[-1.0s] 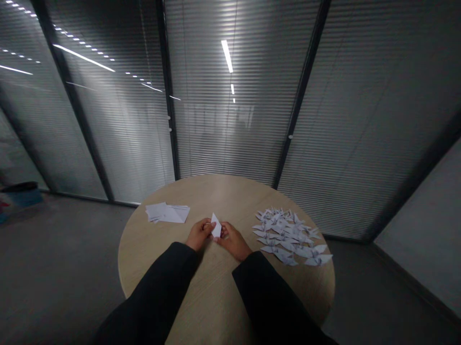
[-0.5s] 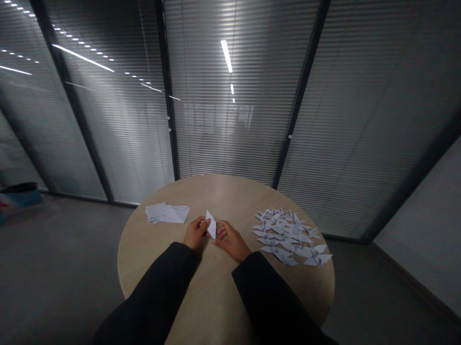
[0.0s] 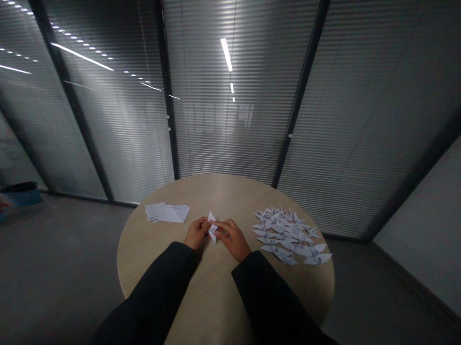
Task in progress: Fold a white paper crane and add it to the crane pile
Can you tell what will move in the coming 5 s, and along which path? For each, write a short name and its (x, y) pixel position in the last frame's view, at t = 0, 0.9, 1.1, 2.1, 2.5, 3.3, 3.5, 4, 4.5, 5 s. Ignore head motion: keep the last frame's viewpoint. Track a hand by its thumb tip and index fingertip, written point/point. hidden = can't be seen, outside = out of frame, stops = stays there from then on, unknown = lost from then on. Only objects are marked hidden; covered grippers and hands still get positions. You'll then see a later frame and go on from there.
partly folded white paper crane: (212, 228) (217, 234) (218, 234) (218, 235) (218, 236) (218, 238) (218, 238) (218, 239) (216, 236) (216, 235)
left hand: (215, 222)/(212, 225) (218, 225)/(217, 231) (219, 224)/(220, 232) (224, 233)/(221, 234) (223, 233)/(220, 237) (224, 234)/(221, 238) (223, 235)/(220, 239) (224, 235)/(220, 240) (223, 236)/(221, 235) (223, 236)/(220, 236)
right hand: (215, 233)/(211, 223) (220, 228)/(218, 229) (221, 226)/(219, 229) (223, 226)/(221, 228) (223, 227)/(221, 226) (222, 228)/(220, 226) (222, 229)/(220, 226) (222, 229)/(220, 227) (221, 229)/(220, 230) (219, 229)/(220, 223)

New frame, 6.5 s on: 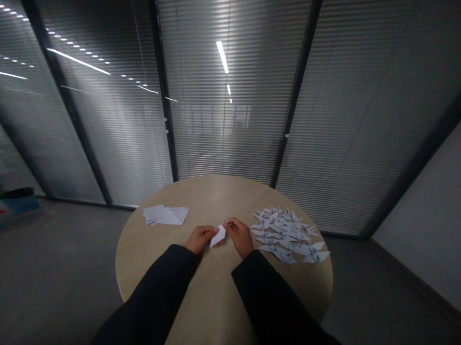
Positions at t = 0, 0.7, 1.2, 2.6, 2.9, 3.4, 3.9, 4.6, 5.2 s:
partly folded white paper crane: (218, 236) (214, 227) (212, 228) (216, 227) stops
left hand: (221, 229)/(221, 238) (219, 228)/(212, 223) (216, 228)/(212, 228) (218, 227)/(218, 229) (220, 230)/(220, 230) (223, 235)/(219, 232) (220, 231)/(218, 229) stops
right hand: (224, 224)/(224, 226) (224, 226)/(222, 225) (217, 234)/(215, 232) (220, 229)/(220, 231) (220, 227)/(226, 227) (221, 229)/(227, 226) (222, 227)/(228, 221) (222, 227)/(228, 220) (217, 233)/(223, 218)

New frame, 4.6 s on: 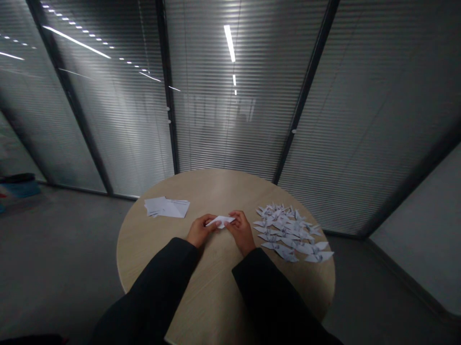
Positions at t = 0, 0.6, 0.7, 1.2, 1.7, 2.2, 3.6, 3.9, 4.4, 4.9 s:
left hand: (222, 224)/(220, 222) (221, 223)/(219, 222) (221, 223)/(220, 222) (223, 227)/(221, 224) (222, 228)/(219, 225) (221, 226)/(219, 223) (222, 226)/(217, 211) (221, 225)/(218, 219) stops
right hand: (225, 223)/(231, 215) (220, 227)/(226, 213) (220, 227)/(226, 213) (221, 228)/(228, 214) (219, 227)/(227, 215) (222, 227)/(228, 217) (223, 225)/(224, 216) (221, 225)/(220, 216) (222, 224)/(218, 218) (223, 225)/(218, 223)

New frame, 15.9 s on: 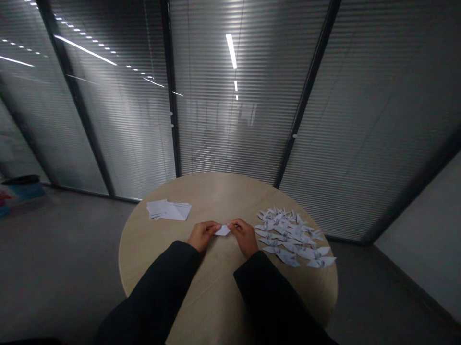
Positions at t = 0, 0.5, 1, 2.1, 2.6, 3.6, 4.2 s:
left hand: (221, 226)/(222, 230) (230, 240)/(225, 238) (224, 228)/(221, 226) (221, 223)/(221, 225) (219, 222)/(218, 221) (220, 222)/(220, 224) (223, 225)/(221, 224)
right hand: (228, 223)/(227, 227) (223, 229)/(224, 217) (224, 227)/(224, 224) (225, 228)/(219, 227) (226, 223)/(223, 222) (224, 226)/(222, 228) (224, 227)/(222, 229)

